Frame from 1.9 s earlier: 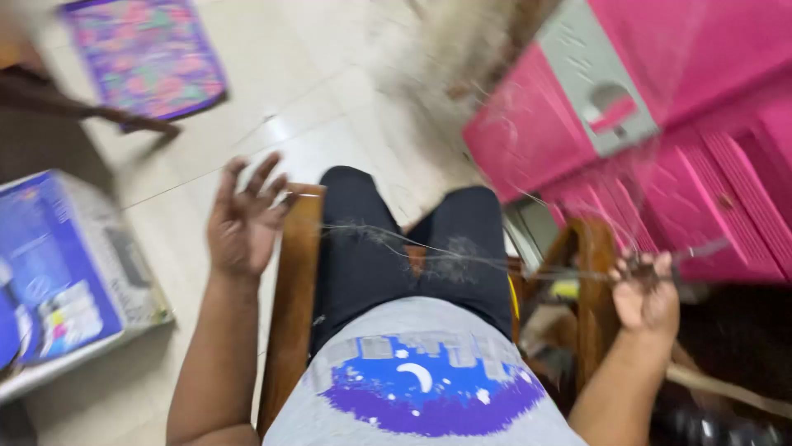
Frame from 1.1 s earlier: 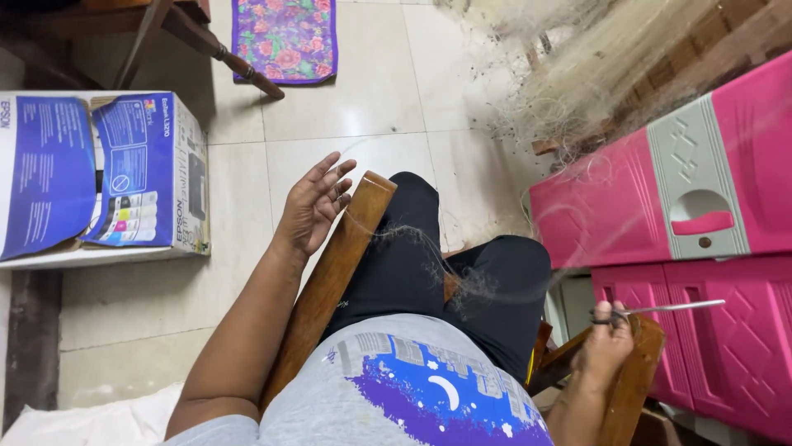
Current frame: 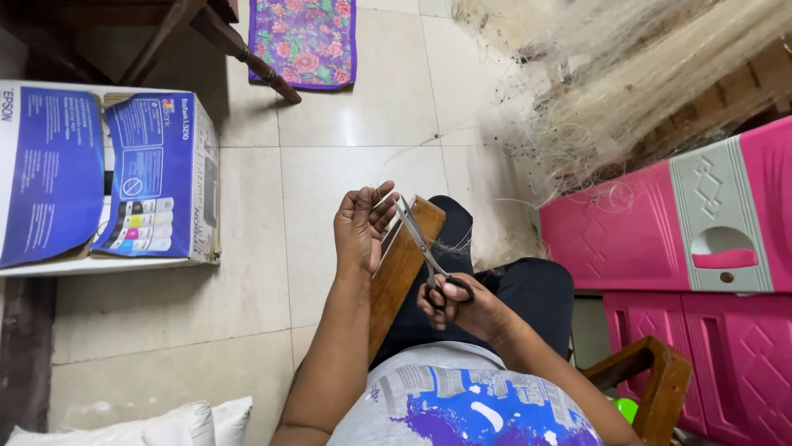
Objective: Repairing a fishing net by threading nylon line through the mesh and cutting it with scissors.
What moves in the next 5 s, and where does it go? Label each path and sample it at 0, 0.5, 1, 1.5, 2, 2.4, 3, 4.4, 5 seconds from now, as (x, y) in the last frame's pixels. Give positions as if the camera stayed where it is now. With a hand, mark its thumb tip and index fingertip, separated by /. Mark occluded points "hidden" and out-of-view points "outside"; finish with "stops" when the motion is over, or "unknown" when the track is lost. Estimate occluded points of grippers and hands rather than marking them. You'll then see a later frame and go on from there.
black-handled metal scissors: (424, 251) (409, 237) (394, 220) (391, 219) (456, 185) (478, 198) (335, 239) (694, 182) (656, 248)
weighted nylon fishing net line: (396, 229) (396, 227) (396, 227) (400, 223) (421, 216) (429, 230) (436, 233) (624, 193) (596, 229)
left hand: (366, 189)/(371, 196) (368, 189)/(375, 192) (369, 191)/(379, 196) (365, 192)/(374, 196) (332, 192)/(343, 198) (318, 196)/(329, 202) (416, 208)/(422, 199) (371, 190)/(352, 194) (484, 243)/(509, 260)
right hand: (442, 284)/(440, 299) (423, 266)/(421, 282) (395, 242)/(399, 261) (389, 241)/(403, 254) (447, 202)/(461, 202) (459, 213)/(452, 220) (333, 259)/(333, 245) (647, 209)/(618, 205) (617, 267)/(583, 262)

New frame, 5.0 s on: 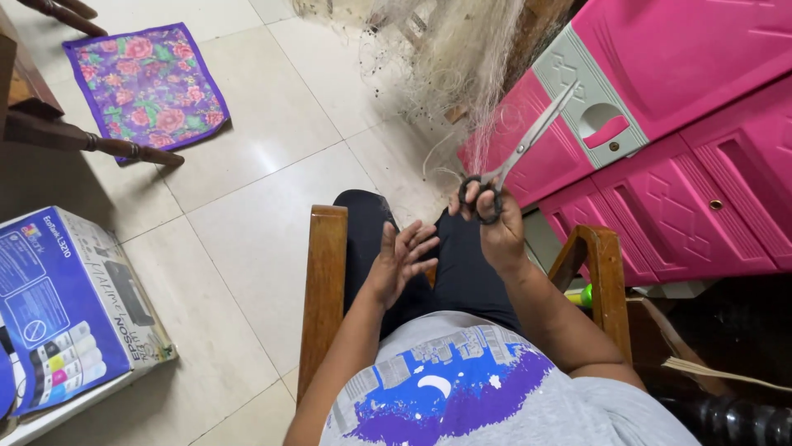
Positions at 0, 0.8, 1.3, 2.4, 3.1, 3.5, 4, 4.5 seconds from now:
black-handled metal scissors: (511, 161) (514, 219) (402, 235) (298, 292) (297, 292) (295, 295) (263, 257) (259, 236)
weighted nylon fishing net line: (458, 167) (405, 233) (299, 231) (201, 293) (199, 294) (154, 257) (184, 254) (191, 260)
left hand: (384, 223)/(423, 224) (256, 179)/(287, 169) (132, 314)/(152, 280) (101, 363)/(98, 319) (97, 369)/(91, 326) (96, 370)/(91, 328) (103, 364)/(98, 325) (129, 329)/(167, 290)
right hand: (488, 193)/(465, 201) (498, 245)/(486, 252) (401, 267)/(404, 273) (325, 303)/(339, 309) (317, 302)/(337, 310) (315, 306)/(338, 309) (288, 297)/(309, 289) (278, 273)/(300, 273)

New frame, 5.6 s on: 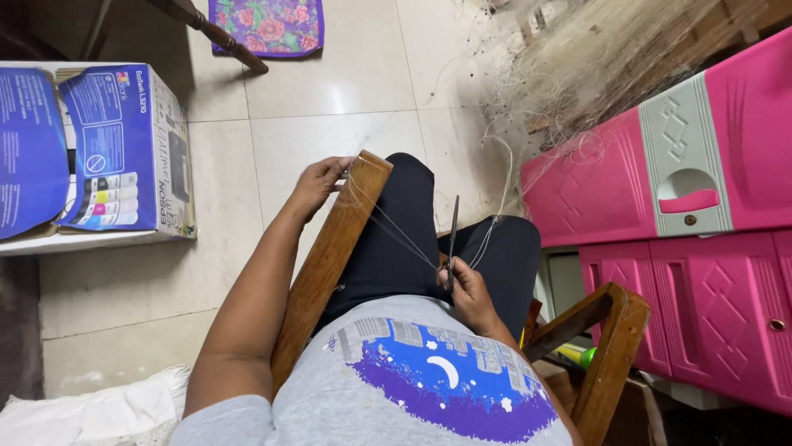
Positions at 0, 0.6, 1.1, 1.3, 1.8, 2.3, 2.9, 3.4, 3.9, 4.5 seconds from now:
black-handled metal scissors: (452, 245) (450, 252) (452, 248) (454, 246) (496, 250) (406, 252) (387, 244) (382, 229) (376, 228) (377, 221)
weighted nylon fishing net line: (390, 225) (383, 231) (361, 232) (349, 243) (381, 237) (380, 222) (386, 209) (391, 205) stops
left hand: (349, 157)/(355, 157) (341, 126)/(343, 127) (332, 120)/(343, 135) (296, 142)/(302, 148) (328, 178)/(332, 183) (332, 190)/(331, 194) (349, 198)/(346, 200) (352, 205)/(349, 207) (346, 204)/(344, 204) (345, 207)/(342, 208)
right hand: (441, 270)/(442, 282) (442, 275)/(445, 286) (443, 270)/(444, 282) (444, 268)/(448, 281) (488, 257)/(494, 265) (411, 279)/(419, 294) (393, 264)/(393, 290) (386, 246)/(385, 271) (383, 247)/(387, 270) (389, 239)/(393, 261)

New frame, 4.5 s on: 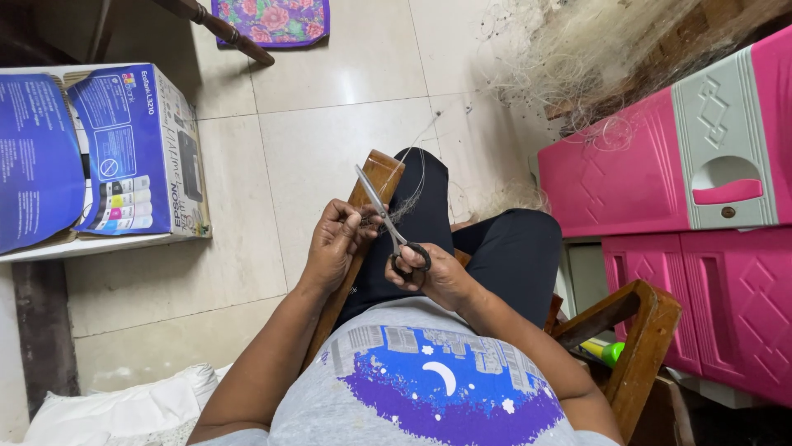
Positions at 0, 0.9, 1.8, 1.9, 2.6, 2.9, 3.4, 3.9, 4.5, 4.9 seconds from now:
black-handled metal scissors: (391, 228) (382, 244) (372, 229) (370, 230) (372, 226) (371, 226) (396, 211) (425, 184) (432, 201) (439, 213)
weighted nylon fishing net line: (402, 208) (389, 214) (388, 215) (388, 215) (391, 214) (391, 214) (388, 212) (401, 208) (411, 217) (426, 214)
left hand: (357, 214)/(354, 215) (321, 188)/(319, 192) (339, 208)/(338, 210) (337, 208)/(337, 211) (334, 211)/(331, 213) (333, 213)/(331, 214) (316, 208)/(315, 197) (325, 205)/(341, 198) (320, 216)/(288, 190) (430, 234)/(414, 162)
right hand: (404, 247)/(409, 270) (394, 268)/(398, 287) (372, 251)/(387, 266) (372, 252)/(388, 266) (381, 240)/(384, 267) (380, 239)/(385, 264) (407, 233)/(415, 251) (417, 209)/(411, 225) (419, 228)/(408, 235) (429, 243)/(413, 227)

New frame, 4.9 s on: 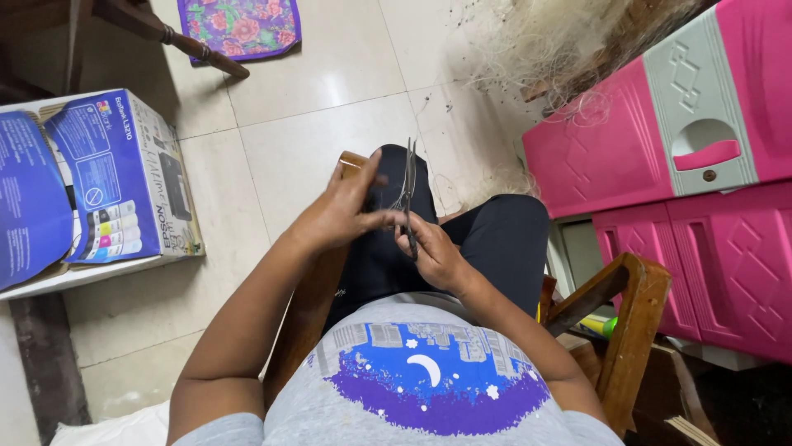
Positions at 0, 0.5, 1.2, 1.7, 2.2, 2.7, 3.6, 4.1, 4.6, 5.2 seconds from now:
black-handled metal scissors: (407, 202) (401, 207) (350, 151) (320, 170) (386, 184) (392, 259) (377, 254) (374, 255) (369, 256) (363, 254)
weighted nylon fishing net line: (394, 204) (342, 201) (322, 181) (316, 191) (337, 220) (336, 225) stops
left hand: (399, 224)/(377, 154) (295, 204)/(300, 206) (290, 216)/(296, 218) (315, 233)/(311, 212) (327, 247)/(327, 244) (325, 256)/(326, 251) (326, 260)/(329, 254) stops
right hand: (399, 233)/(383, 219) (392, 241)/(377, 232) (350, 192)/(351, 193) (328, 207)/(341, 201) (382, 224)/(388, 221) (414, 283)/(421, 289) (393, 271)/(416, 273) (390, 274)/(414, 276) (384, 275)/(409, 275) (380, 266)/(396, 273)

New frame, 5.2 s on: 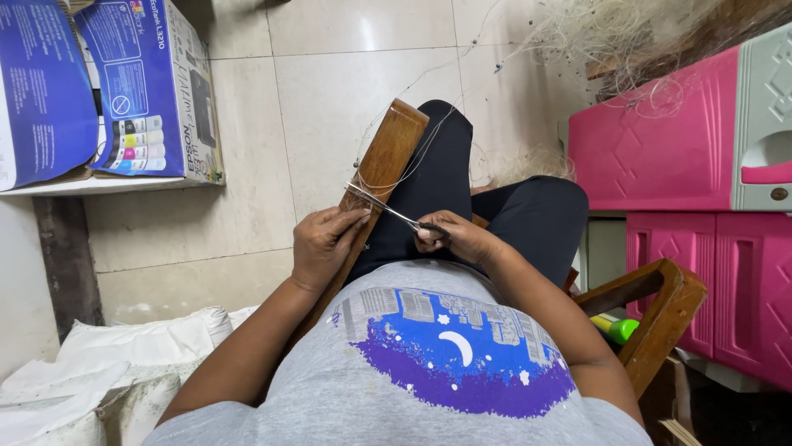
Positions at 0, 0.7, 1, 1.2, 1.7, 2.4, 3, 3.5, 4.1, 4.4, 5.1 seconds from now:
black-handled metal scissors: (400, 216) (395, 213) (393, 212) (393, 212) (395, 219) (416, 223) (391, 223) (381, 217) (379, 213) (378, 210) (377, 217)
weighted nylon fishing net line: (375, 186) (374, 187) (373, 188) (373, 188) (371, 186) (378, 177) (372, 189) (370, 189) (370, 189) (369, 189) (367, 201)
left hand: (363, 217)/(369, 213) (354, 215)/(359, 212) (354, 215)/(360, 212) (354, 216)/(359, 212) (355, 217)/(357, 211) (353, 232)/(345, 247) (365, 251)/(338, 276) (366, 254)/(337, 278) (368, 258)/(339, 280) (366, 260)/(337, 282) (336, 233)/(313, 264)
right hand: (416, 232)/(430, 241) (414, 229)/(425, 237) (411, 230)/(427, 236) (409, 231)/(430, 236) (415, 243)/(434, 247) (432, 249)/(440, 260) (402, 246)/(415, 254) (399, 250)/(414, 255) (394, 240)/(409, 248) stops

